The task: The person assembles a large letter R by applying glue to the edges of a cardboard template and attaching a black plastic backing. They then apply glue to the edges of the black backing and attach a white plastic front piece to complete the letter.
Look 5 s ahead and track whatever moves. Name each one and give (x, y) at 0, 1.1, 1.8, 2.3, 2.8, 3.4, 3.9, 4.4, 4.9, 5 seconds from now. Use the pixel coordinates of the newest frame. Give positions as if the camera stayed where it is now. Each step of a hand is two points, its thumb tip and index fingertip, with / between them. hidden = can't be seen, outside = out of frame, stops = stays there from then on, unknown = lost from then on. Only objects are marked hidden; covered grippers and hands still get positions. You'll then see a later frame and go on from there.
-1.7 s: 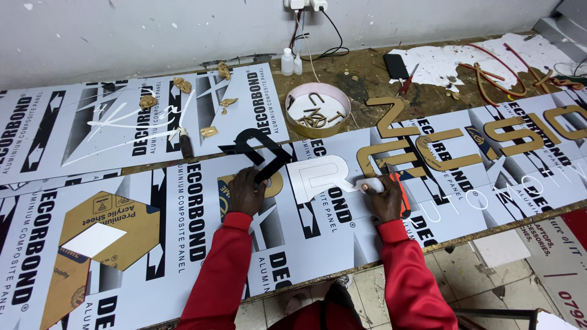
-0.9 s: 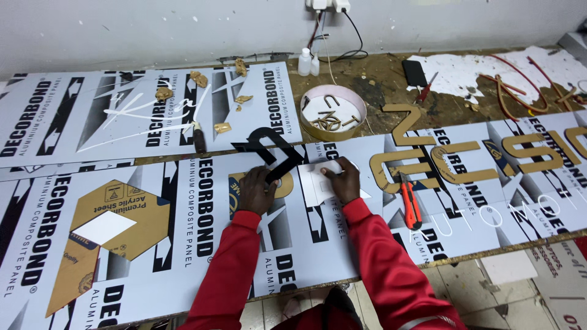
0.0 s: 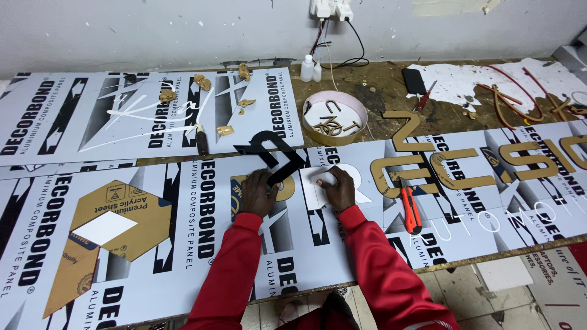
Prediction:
black letter R with brown paper backing: (275, 156) (276, 155) (275, 156) (276, 154) (278, 153) (277, 154) (270, 155) (209, 158) (147, 152) (145, 150)
small white plastic glue bottle: (326, 179) (327, 194) (328, 165) (372, 168) (377, 159) (365, 152) stops
left hand: (279, 183)/(271, 175) (279, 184)/(271, 175) (279, 183)/(270, 175) (279, 183)/(270, 171) (280, 183)/(271, 173) (277, 184)/(271, 171) (268, 185)/(264, 171) (190, 191)/(185, 183) (141, 186)/(134, 179) (139, 182)/(133, 174)
right hand: (317, 178)/(324, 174) (320, 195)/(327, 191) (319, 165)/(326, 162) (364, 168)/(373, 164) (374, 163)/(382, 152) (363, 154)/(372, 143) (332, 168)/(339, 157) (241, 169)/(243, 163) (190, 154)/(188, 143) (193, 149)/(195, 142)

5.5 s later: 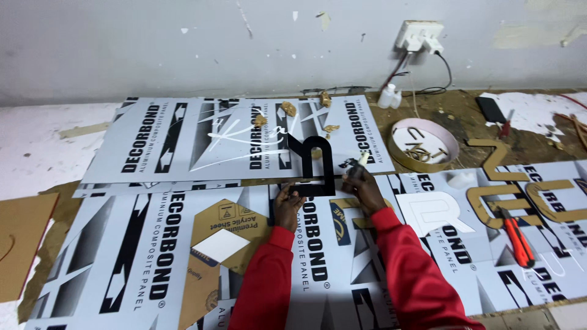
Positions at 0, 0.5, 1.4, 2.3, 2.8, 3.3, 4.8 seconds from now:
black letter R with brown paper backing: (314, 167) (361, 168) (360, 165) (339, 179) (327, 173) (316, 168) (461, 202)
dark glue bottle with pale nozzle: (357, 171) (392, 215) (391, 207) (371, 173) (384, 190) (362, 195) (345, 204)
left hand: (297, 195)/(295, 184) (338, 198)/(337, 184) (337, 199)/(336, 188) (313, 208)/(313, 198) (303, 205)/(302, 195) (295, 203)/(294, 191) (421, 213)/(417, 202)
right hand: (343, 176)/(348, 167) (377, 215)/(381, 206) (406, 194)/(389, 209) (384, 160)/(364, 173) (389, 175)/(380, 195) (376, 176)/(360, 187) (495, 196)/(488, 187)

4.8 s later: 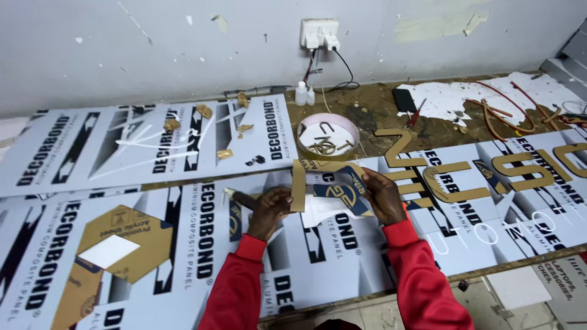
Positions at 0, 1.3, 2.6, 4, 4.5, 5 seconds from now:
black letter R with brown paper backing: (332, 185) (331, 195) (334, 199) stops
left hand: (292, 199)/(290, 188) (306, 209)/(302, 194) (308, 215)/(304, 204) (306, 213)/(304, 205) (306, 213)/(304, 206) (306, 215)/(306, 209)
right hand: (364, 177)/(362, 169) (365, 212)/(361, 202) stops

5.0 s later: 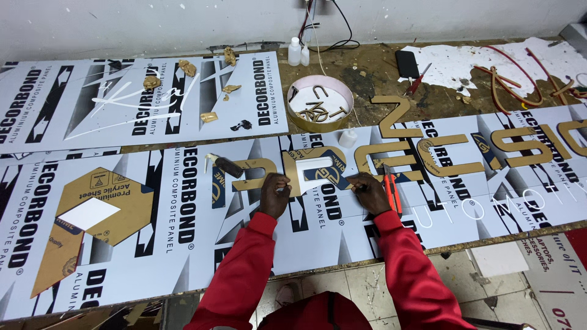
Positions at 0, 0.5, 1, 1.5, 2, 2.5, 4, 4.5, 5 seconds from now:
left hand: (290, 186)/(289, 180) (289, 185)/(290, 185) (288, 187)/(289, 187) (288, 186)/(290, 187) (288, 186)/(291, 186) (288, 184)/(291, 187) (296, 187)/(295, 182) (297, 188)/(298, 171) (297, 189)/(301, 170)
right hand: (349, 187)/(345, 179) (349, 188)/(344, 179) (350, 187)/(344, 179) (349, 187)/(344, 179) (349, 188)/(344, 181) (350, 188)/(344, 182) (353, 196)/(346, 184) (350, 177)/(347, 165) (347, 185)/(335, 167)

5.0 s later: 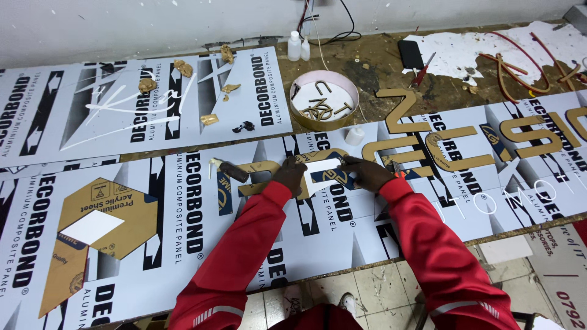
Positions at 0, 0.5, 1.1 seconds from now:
right hand: (353, 185)/(339, 167) (353, 186)/(346, 182) (355, 201)/(348, 186)

